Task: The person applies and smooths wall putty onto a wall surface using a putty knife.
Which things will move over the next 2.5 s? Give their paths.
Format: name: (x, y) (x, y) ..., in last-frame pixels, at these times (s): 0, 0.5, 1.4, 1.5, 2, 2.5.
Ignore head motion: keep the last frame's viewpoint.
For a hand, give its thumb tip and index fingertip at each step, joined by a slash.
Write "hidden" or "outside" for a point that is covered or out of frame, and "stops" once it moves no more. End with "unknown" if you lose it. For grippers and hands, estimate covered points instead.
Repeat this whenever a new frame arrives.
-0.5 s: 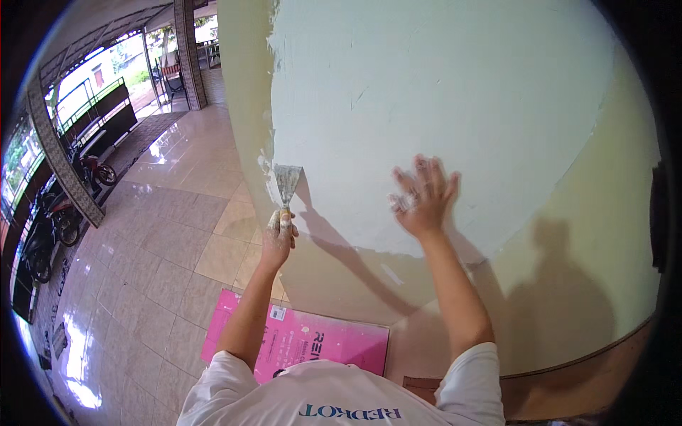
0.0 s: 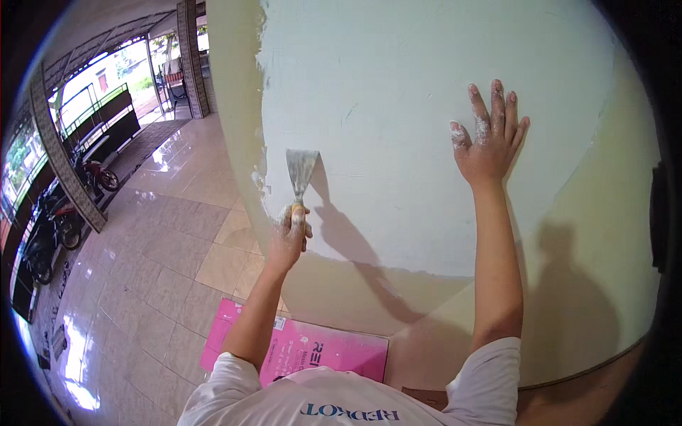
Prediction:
metal putty knife with wooden handle: (299, 185) (294, 148) (276, 69) (266, 35) (318, 217) (341, 257)
left hand: (296, 201)/(305, 210) (289, 168)/(301, 181) (268, 84)/(282, 101) (261, 53)/(272, 72) (313, 228)/(316, 236) (330, 263)/(326, 265)
right hand: (454, 121)/(468, 88) (456, 123)/(469, 90) (456, 126)/(470, 92) (454, 126)/(468, 92) (453, 127)/(467, 94) (457, 157)/(468, 128)

